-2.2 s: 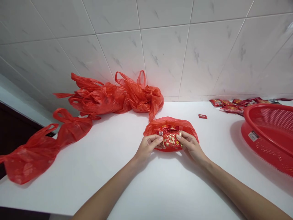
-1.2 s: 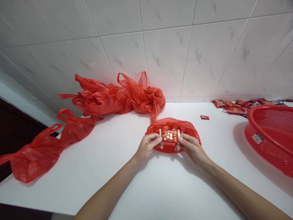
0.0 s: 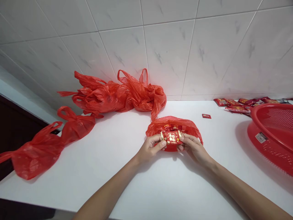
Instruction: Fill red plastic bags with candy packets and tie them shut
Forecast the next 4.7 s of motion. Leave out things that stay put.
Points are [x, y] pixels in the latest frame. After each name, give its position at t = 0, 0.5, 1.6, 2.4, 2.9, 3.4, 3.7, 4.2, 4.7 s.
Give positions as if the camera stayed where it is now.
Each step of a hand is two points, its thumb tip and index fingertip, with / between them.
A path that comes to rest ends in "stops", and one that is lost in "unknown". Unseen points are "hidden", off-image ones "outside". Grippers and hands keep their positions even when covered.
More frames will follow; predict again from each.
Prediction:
red and gold candy packet: [171, 137] [171, 138] [170, 143] [172, 143] [176, 134] [177, 133] [177, 133] hidden hidden
red plastic bag of candy: [174, 126] [174, 126] [174, 126] [174, 126] [173, 133] [174, 131] [174, 130] [177, 122] [173, 131]
left hand: [168, 141]/[165, 149] [169, 141]/[168, 148] [170, 143]/[171, 145] [170, 142]/[166, 148] [159, 137]/[162, 133] [154, 137]/[152, 127] [152, 136]/[152, 123] [142, 107]/[138, 90] [136, 93]/[138, 97]
right hand: [179, 136]/[181, 145] [179, 137]/[179, 145] [175, 145]/[177, 151] [176, 142]/[177, 147] [183, 133]/[180, 127] [190, 129]/[193, 118] [195, 132]/[192, 115] [211, 104]/[204, 90] [212, 96]/[211, 94]

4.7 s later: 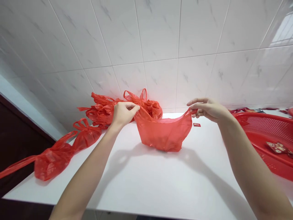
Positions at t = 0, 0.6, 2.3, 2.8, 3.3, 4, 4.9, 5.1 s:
red plastic bag of candy: [164, 133] [164, 129] [162, 129] [160, 124] [166, 126] [166, 127] [165, 132] [166, 133]
left hand: [138, 107]/[139, 109] [138, 101]/[134, 102] [160, 100]/[157, 100] [140, 99]/[138, 91] [148, 103]/[142, 95] [154, 105]/[153, 103] [167, 109]/[166, 107] [166, 108]/[163, 104]
right hand: [187, 107]/[188, 106] [190, 94]/[191, 90] unknown

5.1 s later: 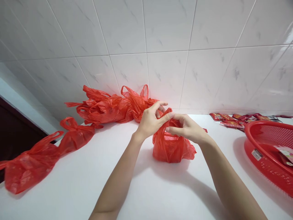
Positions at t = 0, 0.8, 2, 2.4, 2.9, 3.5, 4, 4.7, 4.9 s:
red plastic bag of candy: [172, 147] [169, 146] [164, 143] [164, 143] [159, 137] [165, 155] [168, 150] [158, 154] [156, 150]
left hand: [174, 113]/[169, 107] [176, 120]/[161, 129] [170, 112]/[166, 121] [161, 122]/[158, 121] [155, 120]/[151, 119] [172, 117]/[170, 108] [174, 118]/[170, 107] [150, 103]/[148, 93] [150, 105]/[150, 95]
right hand: [168, 129]/[167, 129] [177, 127]/[170, 121] [178, 122]/[177, 126] [190, 128]/[184, 130] [192, 125]/[189, 129] [170, 116]/[172, 119] [170, 132]/[164, 118] [153, 143]/[154, 143] [153, 144]/[152, 137]

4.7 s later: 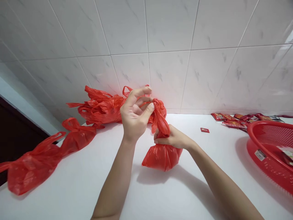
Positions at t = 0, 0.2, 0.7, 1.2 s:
red plastic bag of candy: [162, 154] [161, 151] [158, 149] [173, 157]
left hand: [154, 104]/[152, 93] [154, 105]/[154, 95] [156, 113]/[163, 103] [168, 118]/[165, 98]
right hand: [156, 143]/[157, 143] [156, 145]/[155, 137] [161, 126]/[165, 123] [171, 122]/[175, 126]

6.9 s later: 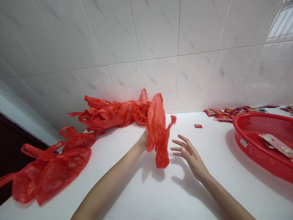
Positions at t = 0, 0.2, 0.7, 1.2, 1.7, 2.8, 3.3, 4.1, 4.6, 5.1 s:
empty red plastic bag: [158, 130] [176, 145] [167, 149] [163, 147] [164, 148] [171, 147] [167, 146] [165, 149] [172, 153] [170, 148]
left hand: [162, 128]/[166, 132] [171, 141]/[173, 146] [146, 137]/[147, 136] [136, 137]/[134, 127] [171, 152]/[175, 154] [162, 160]/[163, 152] [158, 155]/[155, 158] [154, 155]/[154, 157] [164, 160]/[167, 157] [160, 149]/[167, 151]
right hand: [179, 147]/[175, 137] [175, 151]/[174, 142] [193, 147]/[192, 136] [195, 151]/[190, 136] [185, 158]/[172, 152] unknown

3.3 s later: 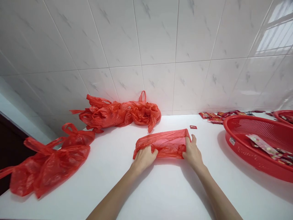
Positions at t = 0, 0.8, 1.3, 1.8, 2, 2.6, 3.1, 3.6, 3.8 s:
empty red plastic bag: [164, 144] [162, 146] [168, 150] [167, 146] [166, 139] [172, 149] [173, 153] stops
left hand: [155, 152]/[152, 155] [151, 152]/[151, 154] [161, 156]/[164, 153] [157, 146]/[164, 148] [156, 142]/[163, 142] [154, 149]/[162, 140] [156, 145]/[166, 147] [161, 156]/[159, 146] [156, 162]/[157, 148]
right hand: [186, 153]/[182, 139] [172, 153]/[171, 159] [182, 160]/[185, 160] [183, 149]/[181, 156] [182, 147]/[180, 152] [184, 160]/[177, 142] [191, 170]/[177, 148] [189, 168]/[181, 150] [190, 160]/[184, 148]

